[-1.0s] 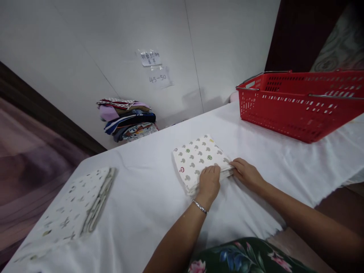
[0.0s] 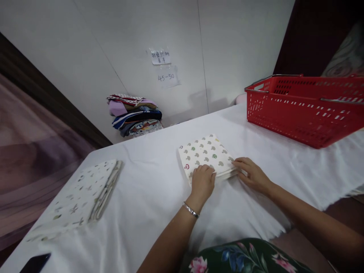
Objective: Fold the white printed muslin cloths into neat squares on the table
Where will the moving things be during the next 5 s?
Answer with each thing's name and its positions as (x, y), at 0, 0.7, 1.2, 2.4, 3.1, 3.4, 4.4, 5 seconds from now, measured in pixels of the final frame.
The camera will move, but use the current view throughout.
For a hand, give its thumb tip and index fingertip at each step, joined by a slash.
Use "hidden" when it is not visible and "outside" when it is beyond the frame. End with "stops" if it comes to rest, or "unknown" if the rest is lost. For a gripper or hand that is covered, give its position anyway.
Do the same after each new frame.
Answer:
left hand: (214, 174)/(215, 175) (213, 176)/(215, 179) (213, 174)/(215, 177) (217, 174)/(217, 175) (216, 176)/(217, 177) (214, 177)/(218, 178) (222, 173)/(221, 174) (221, 172)/(221, 174)

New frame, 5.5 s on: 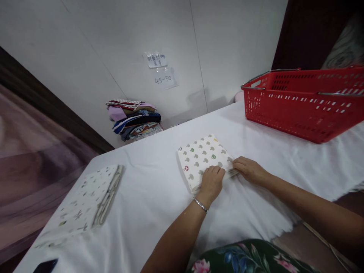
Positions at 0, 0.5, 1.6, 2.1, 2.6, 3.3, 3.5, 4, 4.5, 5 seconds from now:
left hand: (219, 175)/(222, 176) (223, 175)/(223, 175) (222, 172)/(221, 175) (221, 174)/(225, 172) (220, 173)/(223, 171) (223, 175)/(225, 173) (226, 174)/(226, 172) (227, 174)/(228, 174) (231, 171)/(231, 170) (232, 172)/(233, 171)
right hand: (239, 167)/(234, 172) (236, 171)/(231, 172) (237, 169)/(229, 168) (238, 168)/(232, 166) (237, 168)/(234, 164) stops

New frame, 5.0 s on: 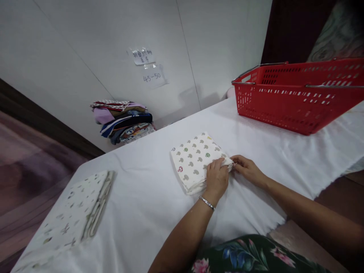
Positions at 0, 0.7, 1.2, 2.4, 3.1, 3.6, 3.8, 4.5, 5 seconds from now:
left hand: (227, 170)/(228, 169) (227, 168)/(229, 168) (223, 169)/(225, 165) (195, 185)/(202, 180) (208, 177)/(208, 180) (209, 180)/(208, 181) (208, 180)/(208, 182) (209, 180)/(208, 184) (198, 179)/(201, 173)
right hand: (233, 165)/(228, 160) (232, 167)/(227, 162) (233, 167)/(228, 163) (233, 168)/(227, 165) (222, 170)/(221, 173) (224, 172)/(223, 174) (225, 171)/(222, 174) (224, 174)/(221, 176) (204, 165)/(199, 162)

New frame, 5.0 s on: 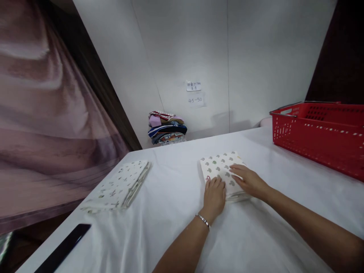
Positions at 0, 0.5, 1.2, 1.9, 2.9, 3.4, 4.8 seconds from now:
folded white mushroom-print muslin cloth: (225, 175) (226, 176) (230, 178) (227, 178) (227, 178) (230, 177) (244, 179)
left hand: (224, 188)/(227, 185) (224, 188)/(227, 186) (224, 180)/(217, 171) (224, 181)/(216, 170) (233, 191)/(225, 175) (230, 186)/(225, 177) (221, 179)/(212, 173)
right hand: (233, 175)/(228, 172) (230, 173)/(232, 166) (229, 164)/(231, 158) (210, 164)/(210, 158) (205, 164)/(205, 160) (226, 163)/(228, 156) (252, 165)/(255, 161)

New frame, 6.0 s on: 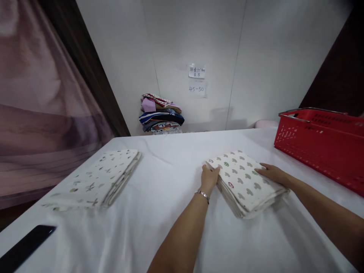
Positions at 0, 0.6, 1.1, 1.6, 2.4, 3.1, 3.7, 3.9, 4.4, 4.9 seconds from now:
folded white mushroom-print muslin cloth: (243, 180) (223, 181) (225, 182) (226, 187) (223, 183) (224, 182) (224, 182) (225, 183) (222, 182) (224, 180)
left hand: (219, 168)/(208, 166) (200, 165)/(190, 158) (196, 189)/(193, 195) (197, 198)/(194, 208) (198, 197)/(194, 207) (198, 197)/(194, 207) (198, 199)/(195, 208) (197, 200)/(195, 208) (200, 187)/(196, 198) (201, 186)/(195, 188)
right hand: (256, 168)/(257, 165) (239, 179)/(241, 172) (228, 201)/(222, 198) (205, 202)/(202, 204) (258, 208)/(252, 201) (257, 207)/(254, 199) (260, 209)/(256, 202) (258, 207)/(252, 192) (242, 212)/(237, 192) (251, 189)/(248, 180)

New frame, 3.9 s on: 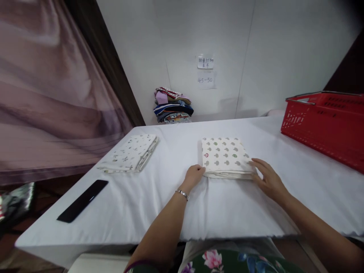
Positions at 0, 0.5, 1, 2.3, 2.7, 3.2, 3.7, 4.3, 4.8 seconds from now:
folded white mushroom-print muslin cloth: (226, 156) (224, 157) (226, 156) (213, 158) (216, 158) (217, 160) (216, 159) (214, 161) (219, 156)
left hand: (203, 169)/(202, 174) (206, 160)/(203, 168) (207, 160)/(202, 162) (231, 183)/(225, 166) (228, 187)/(224, 172) (205, 177)/(209, 174) (207, 176)/(209, 177) (202, 179)/(210, 173) (216, 176)/(220, 171)
right hand: (252, 173)/(248, 163) (240, 179)/(237, 165) (249, 162)/(248, 156) (241, 153)/(235, 149) (244, 154)/(241, 149) (223, 180)/(219, 178) (219, 182)/(218, 185) (237, 170)/(230, 158) (242, 149)/(234, 145)

